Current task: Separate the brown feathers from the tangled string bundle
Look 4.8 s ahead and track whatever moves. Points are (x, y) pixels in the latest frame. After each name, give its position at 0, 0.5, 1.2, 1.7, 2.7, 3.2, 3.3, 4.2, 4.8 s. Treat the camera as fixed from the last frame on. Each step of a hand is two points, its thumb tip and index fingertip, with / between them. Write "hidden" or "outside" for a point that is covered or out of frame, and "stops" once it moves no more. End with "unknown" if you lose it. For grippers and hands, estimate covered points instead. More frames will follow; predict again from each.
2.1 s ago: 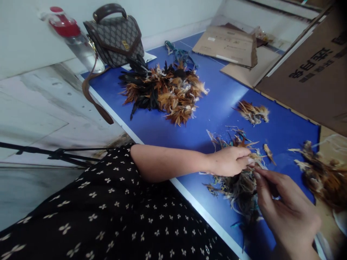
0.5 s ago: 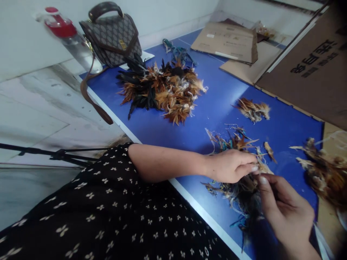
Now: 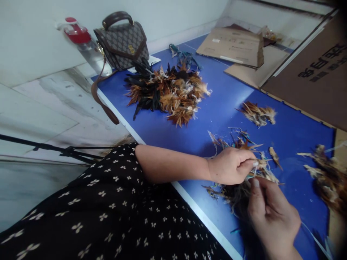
brown feather bundle tied with white string: (243, 177) (251, 188) (243, 176) (238, 175) (250, 192) (248, 187) (252, 190) (248, 187) (251, 191)
left hand: (258, 168)/(255, 170) (254, 193)/(249, 192) (262, 172)/(259, 174) (262, 169)/(256, 170) (248, 190)/(247, 187) (250, 183)/(247, 179) (253, 193)/(249, 188) (247, 183)/(246, 178) (258, 197)/(253, 185)
right hand: (253, 183)/(249, 182) (262, 182)/(259, 186) unknown

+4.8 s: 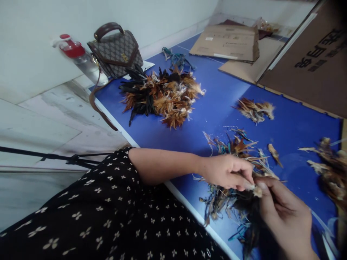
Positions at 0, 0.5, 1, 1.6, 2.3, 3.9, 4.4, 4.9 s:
brown feather bundle tied with white string: (247, 191) (247, 183) (240, 189) (243, 186) (243, 183) (240, 193) (241, 192) (241, 200)
left hand: (253, 198)/(249, 185) (263, 180)/(251, 175) (250, 181)/(255, 193) (264, 171)/(249, 166) (260, 184)/(256, 172) (268, 186)/(253, 183) (260, 191)/(253, 180) (258, 209)/(251, 195)
right hand: (258, 185)/(254, 187) (260, 183)/(264, 173) (258, 182)/(258, 174) (264, 175)/(260, 175) (256, 178)/(256, 172) (251, 178)/(254, 178) (249, 190)/(251, 184) unknown

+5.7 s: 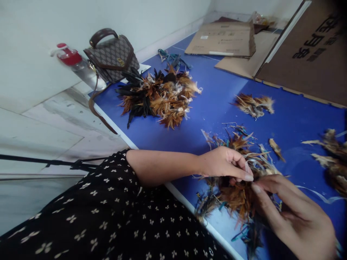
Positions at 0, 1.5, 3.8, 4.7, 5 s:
brown feather bundle tied with white string: (240, 191) (233, 188) (234, 188) (233, 188) (235, 183)
left hand: (261, 191)/(248, 177) (252, 177)/(249, 175) (258, 187)/(246, 172) (248, 184)/(242, 180) (248, 176)/(243, 181)
right hand: (254, 193)/(255, 194) (256, 183)/(258, 180) (255, 184)/(258, 170) (253, 180)/(252, 176) (249, 180)/(255, 174)

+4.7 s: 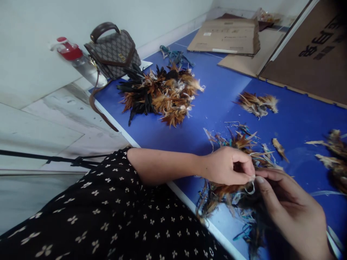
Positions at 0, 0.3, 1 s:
left hand: (251, 184)/(246, 180) (252, 176)/(247, 181) (250, 177)/(245, 180)
right hand: (257, 180)/(255, 176) (253, 180)/(258, 174) (268, 179)/(269, 177)

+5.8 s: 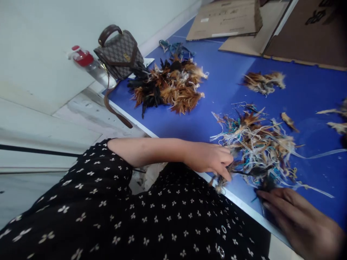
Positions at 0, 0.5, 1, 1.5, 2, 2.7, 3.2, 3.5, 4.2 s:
tangled pile of strings and feather scraps: (254, 148) (268, 127) (275, 124) (271, 122) stops
dark feather tuft: hidden (266, 156) (271, 147) (276, 150) (272, 150) (266, 151) (261, 147) (275, 150) (270, 148)
small brown feather tuft: hidden hidden hidden hidden (260, 104) (260, 104) (262, 112) (266, 136) (267, 145)
left hand: (221, 173)/(225, 190) (250, 139)/(250, 144) (275, 126)/(284, 121) (268, 137)/(274, 137) (266, 126)/(264, 123) (287, 145)/(268, 142) (277, 104)/(262, 111) (287, 128)/(268, 130) (275, 148)/(270, 140)

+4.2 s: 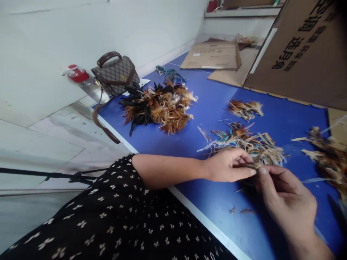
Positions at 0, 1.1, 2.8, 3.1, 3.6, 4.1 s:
left hand: (256, 175)/(251, 167) (246, 171)/(247, 169) (250, 168)/(246, 164) (246, 170)/(248, 172) (253, 176)/(248, 174) (254, 165)/(244, 161)

